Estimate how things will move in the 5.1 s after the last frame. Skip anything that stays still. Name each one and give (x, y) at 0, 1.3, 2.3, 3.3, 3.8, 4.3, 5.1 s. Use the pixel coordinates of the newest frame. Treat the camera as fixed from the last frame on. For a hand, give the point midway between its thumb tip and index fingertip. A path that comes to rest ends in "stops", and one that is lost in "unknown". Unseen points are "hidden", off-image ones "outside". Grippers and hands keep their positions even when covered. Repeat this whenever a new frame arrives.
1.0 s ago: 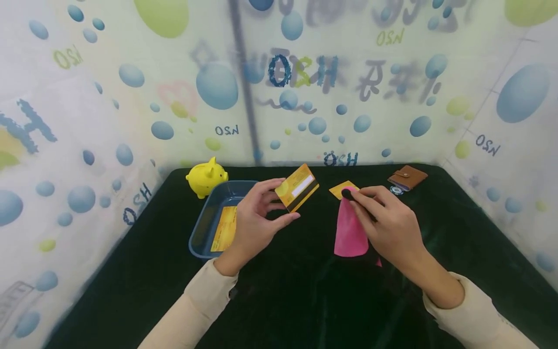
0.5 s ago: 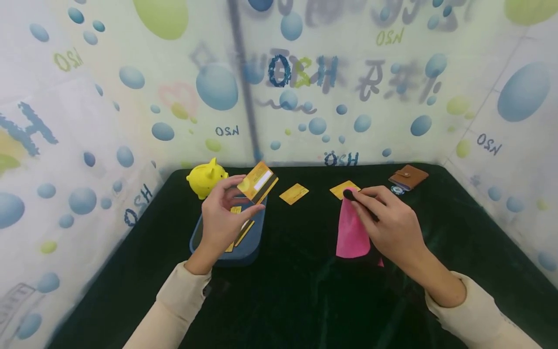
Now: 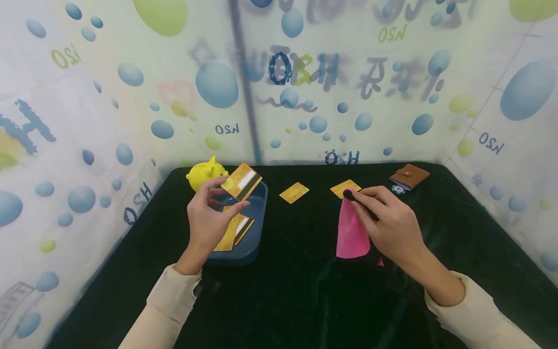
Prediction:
gold credit card: (242, 182) (233, 219) stops
gold credit card: (294, 193) (294, 193) (294, 193) (297, 193) (299, 193) (314, 197) (353, 179)
pink cleaning cloth: (354, 231) (359, 234) (366, 234) stops
left hand: (231, 191) (277, 196) (304, 195) (286, 195) (285, 196) (304, 194) (332, 182)
right hand: (349, 202) (355, 203) (362, 202) stops

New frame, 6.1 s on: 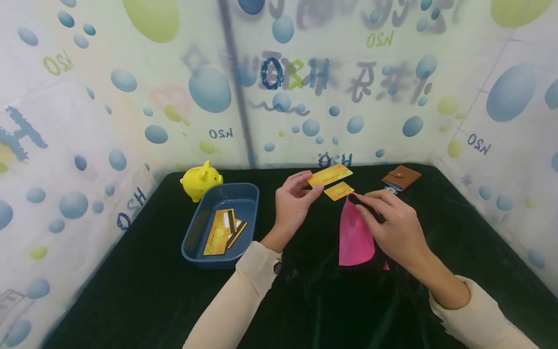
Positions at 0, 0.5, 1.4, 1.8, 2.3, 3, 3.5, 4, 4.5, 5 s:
gold credit card: (330, 175) (333, 187) (327, 190) (325, 191) (320, 189) (330, 201) (326, 209) (329, 212) stops
pink cleaning cloth: (357, 236) (356, 236) (351, 239) (350, 240) (356, 234) (349, 231) (345, 224) (346, 228) (351, 230) (351, 233)
left hand: (314, 179) (316, 188) (312, 193) (310, 195) (306, 193) (318, 208) (322, 212) (325, 216) (320, 220) (309, 222)
right hand: (352, 204) (351, 204) (347, 207) (346, 208) (355, 201) (340, 205) (325, 213) (332, 206) (343, 199) (345, 200)

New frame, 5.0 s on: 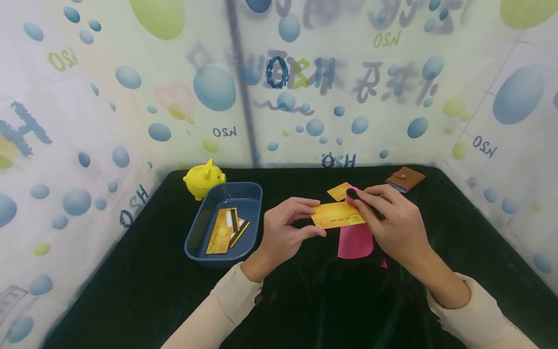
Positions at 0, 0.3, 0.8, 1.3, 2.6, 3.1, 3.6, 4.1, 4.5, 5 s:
gold credit card: (337, 214) (336, 222) (330, 222) (340, 214) (342, 211) (333, 207) (331, 211) (323, 215) (325, 219) (324, 214)
pink cleaning cloth: (357, 235) (357, 229) (359, 228) (365, 233) (370, 227) (364, 226) (350, 237) (342, 231) (343, 239) (344, 239)
left hand: (315, 223) (314, 213) (311, 206) (322, 217) (320, 215) (319, 215) (320, 218) (320, 221) (319, 223) (312, 224)
right hand: (351, 201) (354, 198) (355, 196) (360, 197) (369, 192) (366, 194) (339, 211) (321, 223) (327, 218) (335, 209)

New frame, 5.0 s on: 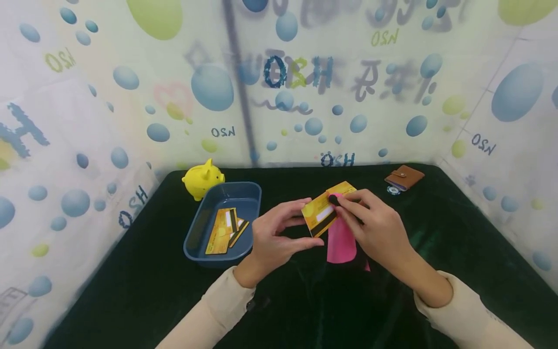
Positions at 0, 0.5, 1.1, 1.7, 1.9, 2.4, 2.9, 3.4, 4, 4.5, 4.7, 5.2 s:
gold credit card: (321, 214) (300, 205) (251, 189) (237, 236) stops
pink cleaning cloth: (342, 238) (349, 231) (350, 230) (349, 231) (349, 231) (353, 231) (366, 230) (372, 230) (376, 234) stops
left hand: (309, 223) (285, 217) (238, 202) (222, 200) (224, 199) (244, 197) (291, 192) (319, 188) (327, 187) (325, 190) (325, 189) (329, 194)
right hand: (333, 208) (346, 201) (347, 199) (346, 201) (346, 201) (350, 200) (364, 198) (373, 198) (376, 201) stops

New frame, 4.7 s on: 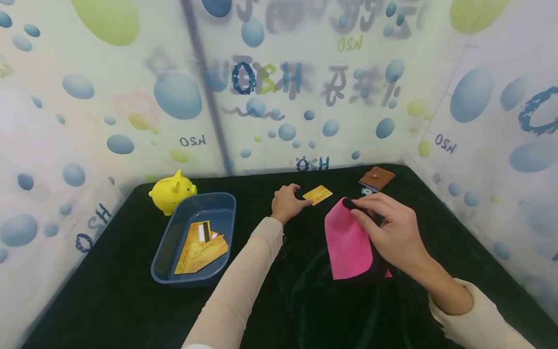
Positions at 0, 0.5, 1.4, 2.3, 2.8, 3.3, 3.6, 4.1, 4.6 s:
gold credit card: (317, 195) (317, 195) (314, 193) (317, 186) (315, 191) (312, 201) (306, 202) (306, 213) (305, 213)
pink cleaning cloth: (350, 242) (351, 240) (351, 239) (350, 236) (347, 226) (332, 232) (324, 229) (327, 231) (331, 227)
left hand: (301, 194) (305, 199) (302, 195) (307, 188) (305, 196) (307, 211) (306, 216) (305, 225) (299, 225)
right hand: (348, 211) (349, 210) (348, 207) (349, 201) (347, 194) (324, 205) (310, 213) (316, 210) (326, 195)

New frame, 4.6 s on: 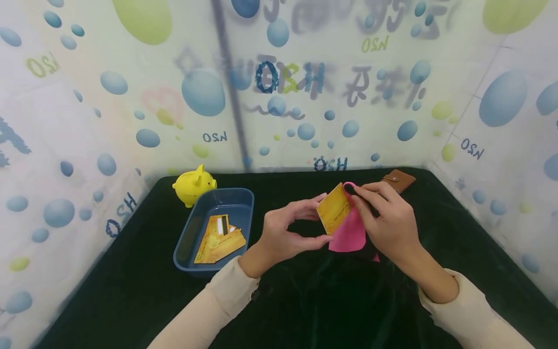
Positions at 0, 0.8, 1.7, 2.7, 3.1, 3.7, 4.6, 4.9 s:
gold credit card: (334, 208) (326, 200) (326, 214) (326, 212) (326, 214) (327, 216) (317, 207) (322, 209)
left hand: (320, 223) (302, 210) (306, 203) (311, 214) (309, 214) (310, 216) (302, 212) (309, 215)
right hand: (348, 195) (349, 197) (345, 197) (356, 196) (352, 202) (348, 202) (351, 198) (337, 206)

